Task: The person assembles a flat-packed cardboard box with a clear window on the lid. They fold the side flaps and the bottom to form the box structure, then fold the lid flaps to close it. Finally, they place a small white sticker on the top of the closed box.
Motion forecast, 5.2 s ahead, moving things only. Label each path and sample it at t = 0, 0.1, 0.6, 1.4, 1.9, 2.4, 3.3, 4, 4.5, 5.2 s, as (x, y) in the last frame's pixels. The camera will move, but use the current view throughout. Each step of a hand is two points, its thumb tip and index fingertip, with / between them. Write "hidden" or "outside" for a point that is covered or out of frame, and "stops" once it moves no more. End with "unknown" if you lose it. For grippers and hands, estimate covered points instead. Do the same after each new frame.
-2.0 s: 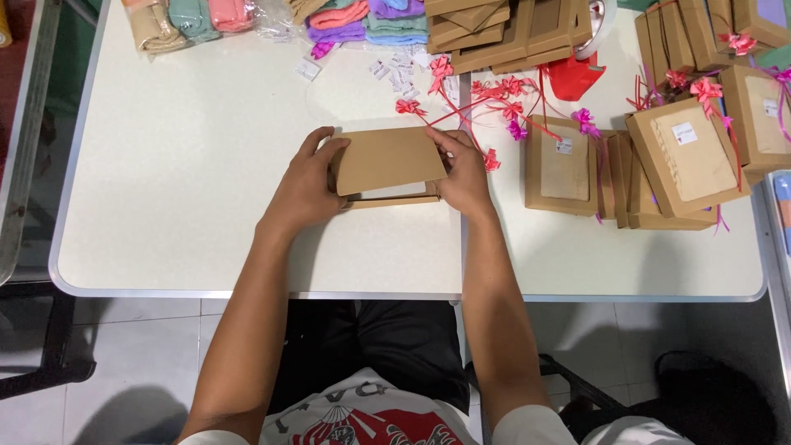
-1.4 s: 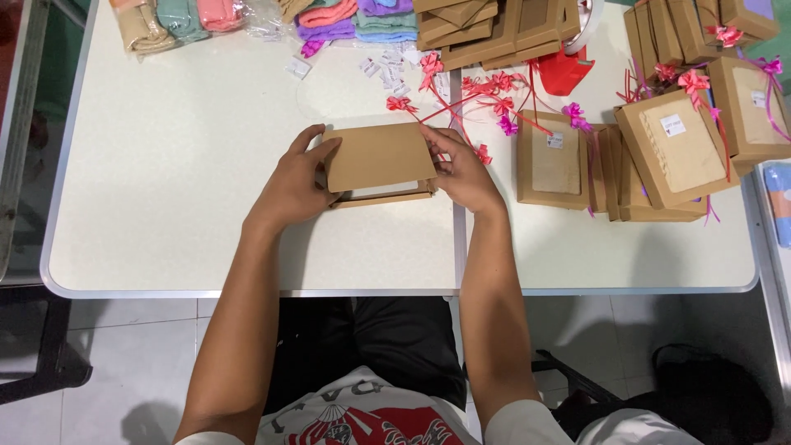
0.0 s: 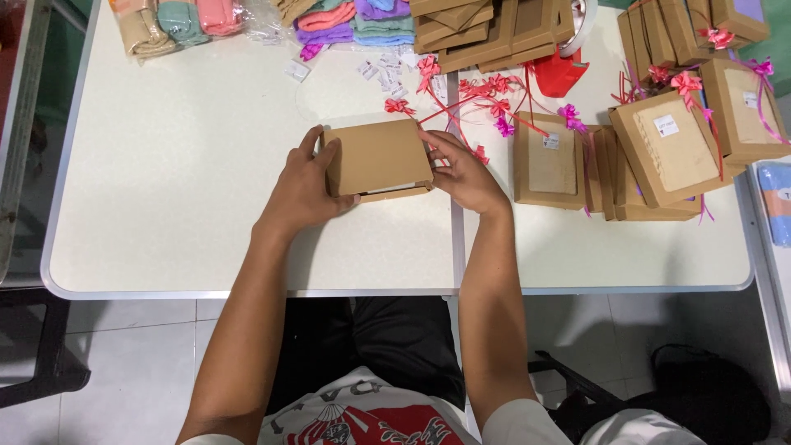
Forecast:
left hand: (349, 203)/(332, 143) (350, 203)/(333, 144) (347, 204)/(331, 143) (348, 205)/(332, 144) (348, 205)/(333, 146) (340, 210)/(332, 165) (335, 196)/(331, 182) (332, 190)/(335, 184) (327, 187)/(335, 188) (339, 194)/(344, 192)
right hand: (434, 183)/(417, 132) (433, 185)/(417, 133) (435, 185)/(417, 136) (433, 185)/(419, 134) (434, 179)/(416, 147) (416, 189)/(415, 146) (410, 191)/(409, 147) (404, 187)/(397, 174) (401, 185)/(399, 181) (389, 192)/(389, 189)

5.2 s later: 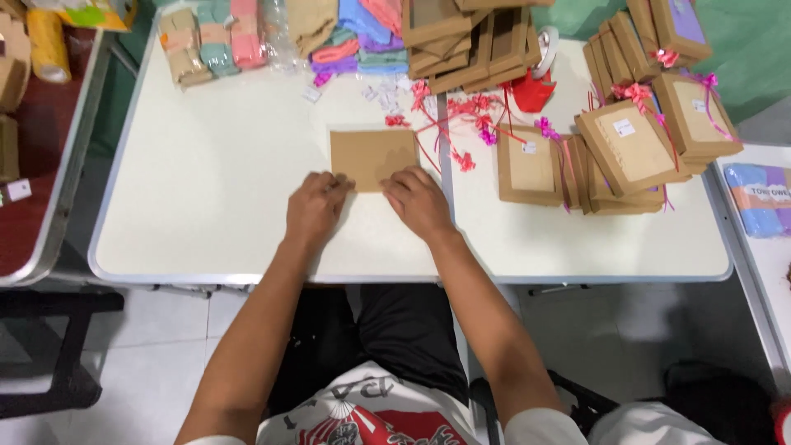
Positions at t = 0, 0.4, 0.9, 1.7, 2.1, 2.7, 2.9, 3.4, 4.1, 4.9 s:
left hand: (343, 190)/(348, 190) (348, 190)/(353, 189) (358, 190)/(361, 173) (372, 189)/(380, 186) stops
right hand: (387, 191)/(386, 189) (383, 191)/(383, 193) (384, 193)/(380, 193) (410, 167)/(407, 164) (559, 61)/(554, 58) (553, 77)/(560, 85) (548, 77)/(558, 86) (559, 82)/(562, 93) (555, 100)/(555, 105) (547, 95)/(544, 103)

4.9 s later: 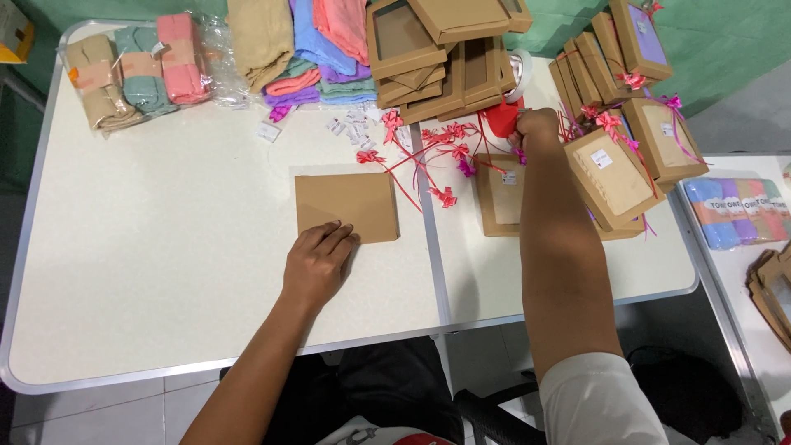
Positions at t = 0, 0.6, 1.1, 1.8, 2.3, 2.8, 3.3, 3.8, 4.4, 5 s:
left hand: (349, 238)/(355, 240) (348, 238)/(353, 239) (350, 238)/(355, 238) (347, 245)/(344, 223) (332, 241)/(349, 224) (345, 233)/(348, 229) (344, 236)/(347, 231) (346, 236)/(349, 232) (343, 233)/(343, 227) (329, 236)/(347, 222)
right hand: (519, 115)/(517, 123) (512, 125)/(512, 131) (496, 126)/(495, 124) (361, 240)/(372, 224) (354, 245)/(369, 241) (356, 244)/(372, 240) (351, 246)/(368, 246) (354, 246)/(368, 247) (355, 247)/(368, 249) (361, 246)/(362, 244)

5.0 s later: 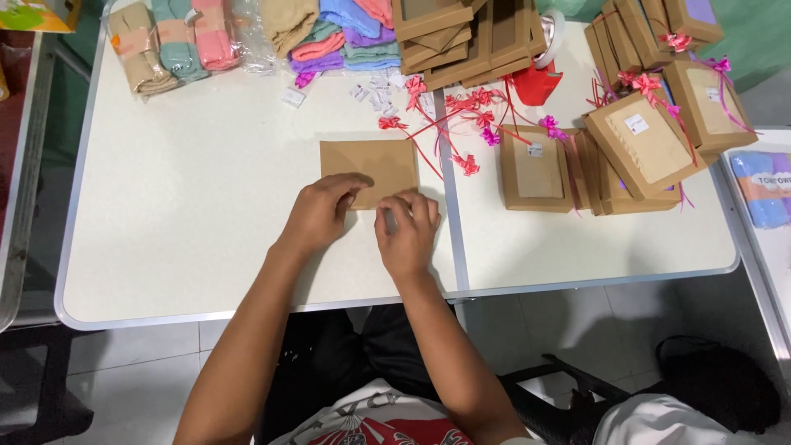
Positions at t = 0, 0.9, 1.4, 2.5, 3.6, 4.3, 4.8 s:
brown cardboard box with clear window: (368, 174) (369, 173) (368, 175) (337, 166) (357, 161) stops
left hand: (351, 196)/(368, 183) (350, 203)/(369, 194) (327, 184)/(321, 155) (258, 190)/(314, 148) (316, 177)/(312, 164) (320, 179)/(297, 153) (332, 191)/(295, 150)
right hand: (381, 209)/(383, 206) (376, 210)/(375, 205) (376, 207)/(375, 202) (398, 177)/(409, 160) (399, 167)/(415, 165) (413, 164)/(426, 163) (419, 161)/(424, 162)

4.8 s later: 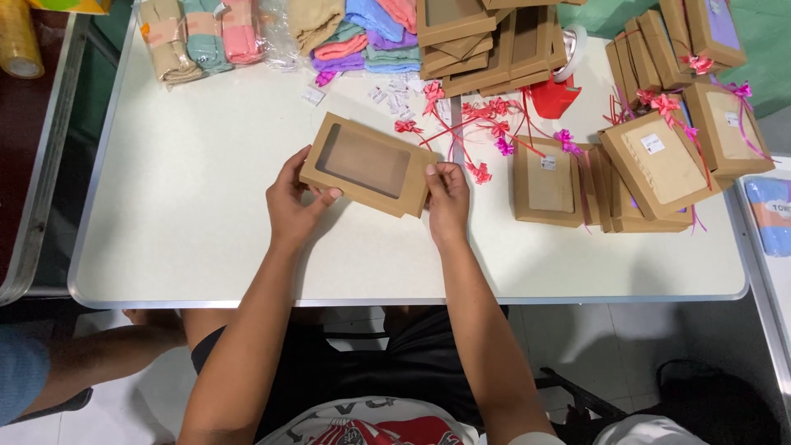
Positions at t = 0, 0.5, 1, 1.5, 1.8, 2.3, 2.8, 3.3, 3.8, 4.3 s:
brown cardboard box with clear window: (367, 164) (363, 173) (362, 170) (361, 147) (358, 148) (368, 150) (366, 156) (358, 156) (364, 145) (357, 107)
left hand: (343, 191)/(309, 149) (319, 170)/(313, 160) (311, 170)/(308, 165) (352, 196)/(321, 153) (334, 187)/(317, 155) (326, 180)/(330, 161) (326, 179)/(331, 169) (305, 170)/(320, 164) (313, 156)/(329, 149) (313, 135)/(325, 115)
right hand: (430, 167)/(435, 169) (422, 178)/(439, 183) (419, 182)/(425, 171) (405, 185)/(409, 172) (402, 186)/(403, 173) (419, 178)/(423, 160) (424, 173)/(424, 157) (415, 181)/(400, 170) (412, 168)/(408, 151) (400, 138)/(395, 116)

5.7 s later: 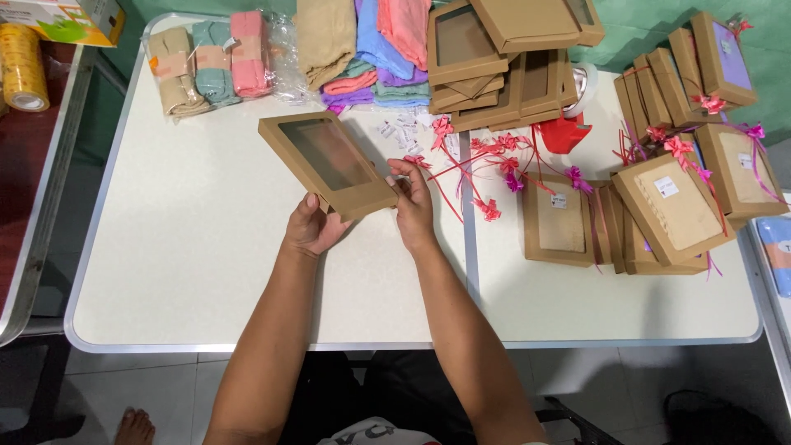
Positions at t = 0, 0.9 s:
brown cardboard box with clear window: (328, 164) (259, 151)
left hand: (321, 191)/(343, 159) (273, 184)/(282, 155)
right hand: (390, 179)/(393, 162) (334, 90)/(332, 36)

